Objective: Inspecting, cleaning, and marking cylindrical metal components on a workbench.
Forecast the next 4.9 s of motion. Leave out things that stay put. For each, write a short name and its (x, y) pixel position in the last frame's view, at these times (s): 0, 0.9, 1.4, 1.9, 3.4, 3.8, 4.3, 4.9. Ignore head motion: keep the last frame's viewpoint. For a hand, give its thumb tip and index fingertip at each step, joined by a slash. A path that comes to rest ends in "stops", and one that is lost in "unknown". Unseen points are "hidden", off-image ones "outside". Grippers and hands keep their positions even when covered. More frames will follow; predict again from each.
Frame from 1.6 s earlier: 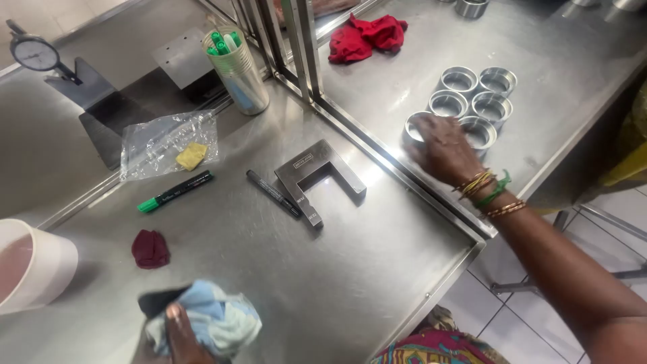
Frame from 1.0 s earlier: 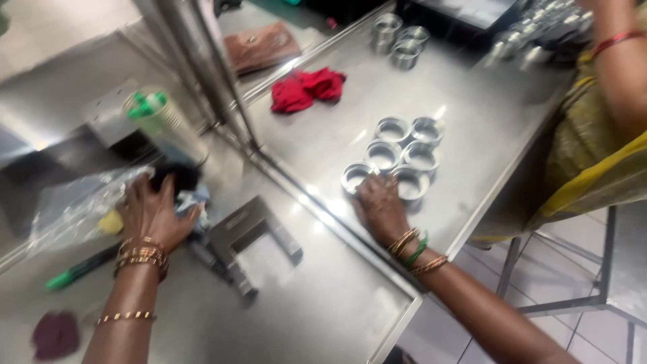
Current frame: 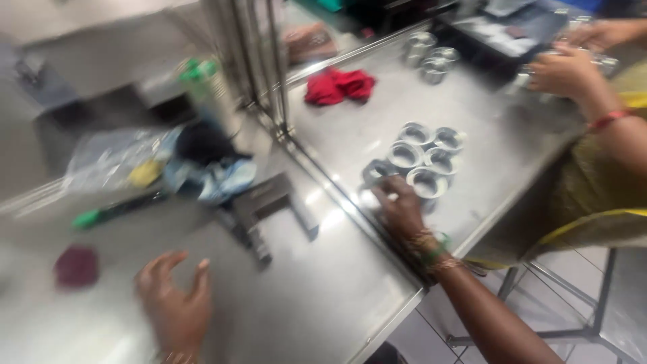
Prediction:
shiny metal ring: (379, 177) (267, 228) (278, 227) (199, 297) (74, 343) (74, 343) (49, 336) (82, 315)
shiny metal ring: (426, 186) (426, 186) (426, 181) (323, 252) (294, 249) (178, 293) (131, 283) (139, 274)
shiny metal ring: (403, 157) (403, 157) (403, 157) (403, 157) (344, 216) (278, 246) (273, 221) (279, 218)
shiny metal ring: (440, 163) (440, 163) (440, 163) (440, 163) (440, 163) (440, 163) (440, 163) (428, 173)
left hand: (206, 266)/(183, 257) (241, 280)/(227, 270) (313, 256)/(294, 235) (231, 313)/(220, 303) (293, 274)/(290, 273) (186, 320)/(171, 310) (158, 295)/(111, 290) (310, 244)/(295, 231)
right hand: (373, 194)/(374, 196) (267, 250)/(270, 249) (397, 200)/(403, 184) (325, 285)/(322, 278) (349, 240)/(348, 234) (284, 278)/(283, 272) (283, 244)/(283, 239) (411, 182)/(420, 185)

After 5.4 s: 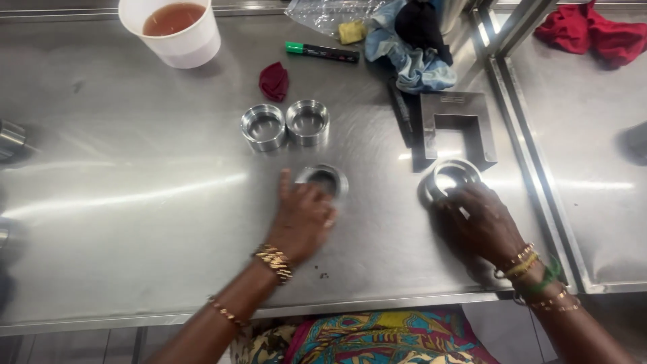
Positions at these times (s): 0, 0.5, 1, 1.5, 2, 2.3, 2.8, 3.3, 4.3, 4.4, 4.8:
shiny metal ring: (322, 185) (271, 162) (270, 162) (278, 157) (270, 164) (270, 159) (272, 160) (266, 163) stops
shiny metal ring: (452, 181) (463, 142) (429, 193) (321, 156) (314, 161) stops
shiny metal ring: (638, 142) (638, 142) (638, 142) (638, 142) outside outside (480, 174) (478, 145) (297, 209) (282, 202) (277, 201)
shiny metal ring: outside outside outside outside outside outside outside outside (548, 179) (490, 182) (464, 144)
left hand: (334, 217)/(331, 216) (295, 180)/(283, 168) (293, 178)/(281, 167) (306, 170)/(291, 170) (302, 177)/(288, 172) (303, 175)/(289, 169) (307, 166)/(291, 168) (426, 171)/(417, 159) (316, 240)/(306, 229) (305, 231)/(295, 221) (300, 226)/(289, 216)
right hand: (447, 208)/(447, 205) (442, 164)/(446, 162) (417, 215)/(415, 216) (318, 187)/(311, 172) outside (622, 181)/(628, 183) (464, 202)/(461, 197) (456, 171)/(455, 161) (555, 207)/(548, 196) (495, 212)/(490, 203) (448, 171)/(450, 171)

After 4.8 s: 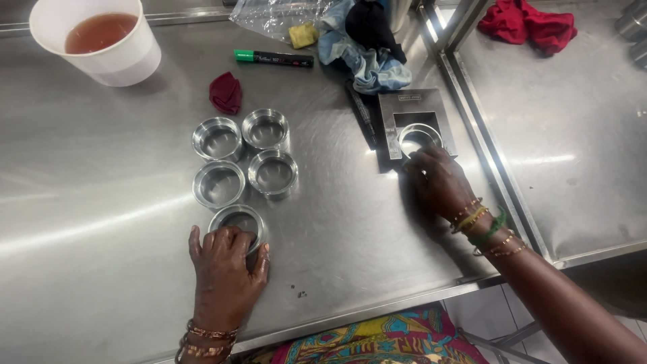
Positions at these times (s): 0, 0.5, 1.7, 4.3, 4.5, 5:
shiny metal ring: (237, 227) (233, 232) hidden hidden (245, 239) (227, 241)
shiny metal ring: (420, 142) (418, 136) (277, 230) stops
shiny metal ring: hidden hidden hidden (555, 179) (536, 180) (541, 185)
shiny metal ring: hidden hidden hidden (620, 138) (578, 156) (578, 156)
shiny metal ring: hidden hidden hidden outside (631, 180) (631, 180)
shiny metal ring: hidden hidden hidden outside (613, 141) (613, 141)
right hand: (408, 169)/(410, 169) (405, 163)/(409, 162) (593, 138)/(598, 131) (575, 160)/(595, 155) (551, 188)/(558, 176) (528, 208)/(533, 194)

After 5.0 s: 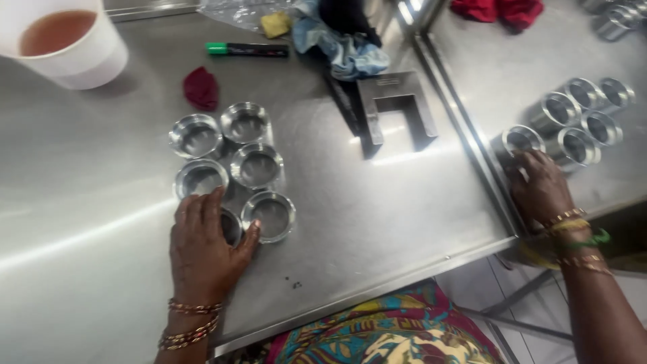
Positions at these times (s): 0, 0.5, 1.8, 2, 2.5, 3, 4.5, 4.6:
shiny metal ring: (521, 145) (408, 163) (338, 175) (121, 156) (148, 142) (137, 143) stops
shiny metal ring: (573, 149) (573, 149) (460, 154) (420, 158) (408, 128) (410, 127) (148, 189) (147, 189)
shiny metal ring: (555, 112) (555, 112) (555, 112) (555, 112) (555, 112) (555, 112) (402, 113) (403, 112)
left hand: (258, 224)/(221, 187) (255, 227)/(213, 188) (351, 202)/(344, 211) (172, 177)/(165, 176) (172, 170)/(168, 159) (384, 162)/(391, 143) (178, 211)/(170, 207) (178, 211)/(170, 206)
right hand: (510, 169)/(514, 154) (416, 192)/(409, 183) (466, 176)/(467, 172) (418, 188)/(415, 180) (397, 154)/(400, 150) (471, 128)/(474, 108) (393, 142)/(396, 141) (392, 141)/(396, 139)

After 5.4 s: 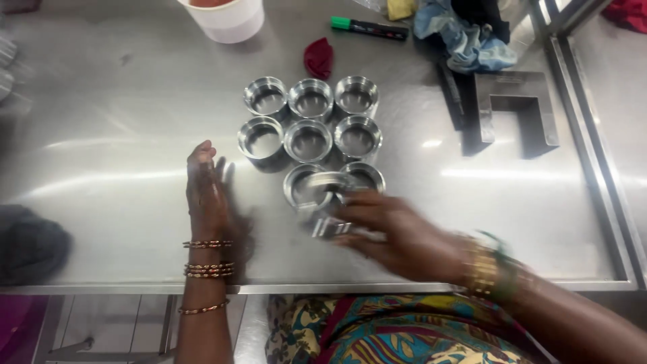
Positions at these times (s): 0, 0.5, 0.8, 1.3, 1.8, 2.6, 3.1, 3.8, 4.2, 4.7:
shiny metal ring: (330, 202) (267, 176) (262, 184) stops
shiny metal ring: outside outside outside outside (527, 132) (436, 221) (332, 252) (414, 103) (410, 111) (410, 111)
left hand: (201, 158)/(208, 143) (252, 166)/(241, 149) (266, 162)/(265, 166) (255, 167)/(248, 158) (241, 169)/(231, 153) (225, 159)/(219, 142) (225, 162)/(220, 141) (224, 165)/(224, 145) (247, 178)/(254, 154) unknown
right hand: (345, 241)/(334, 224) (287, 208)/(282, 199) outside outside (512, 162)/(510, 159) (445, 251)/(435, 244) (362, 273)/(347, 272) (403, 125)/(406, 123) (555, 115)/(574, 87) outside

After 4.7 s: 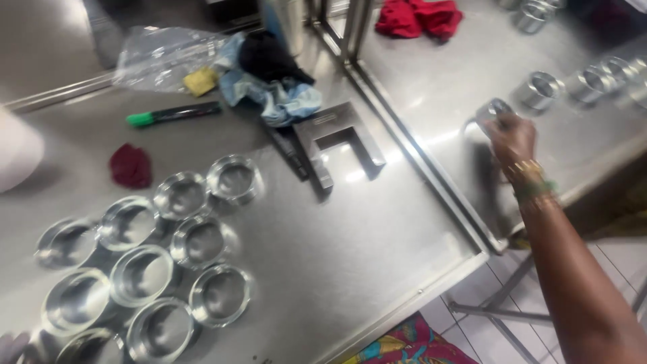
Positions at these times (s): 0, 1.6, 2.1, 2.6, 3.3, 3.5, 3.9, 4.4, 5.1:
shiny metal ring: (494, 115) (253, 217) (258, 220) stops
shiny metal ring: (537, 92) hidden (548, 80) (498, 121) (344, 164) (341, 160) (329, 245) (280, 272) (280, 272)
shiny metal ring: hidden hidden (501, 129) (501, 129) (501, 129) (501, 129) (501, 129) (501, 129) (408, 184)
right hand: (484, 124)/(488, 129) (260, 252)/(259, 240) (524, 93)/(551, 69) (486, 142)/(488, 145) (342, 190)/(345, 188) (338, 186)/(342, 184) (335, 266)/(336, 261) (370, 210)/(362, 190) (422, 201)/(420, 188)

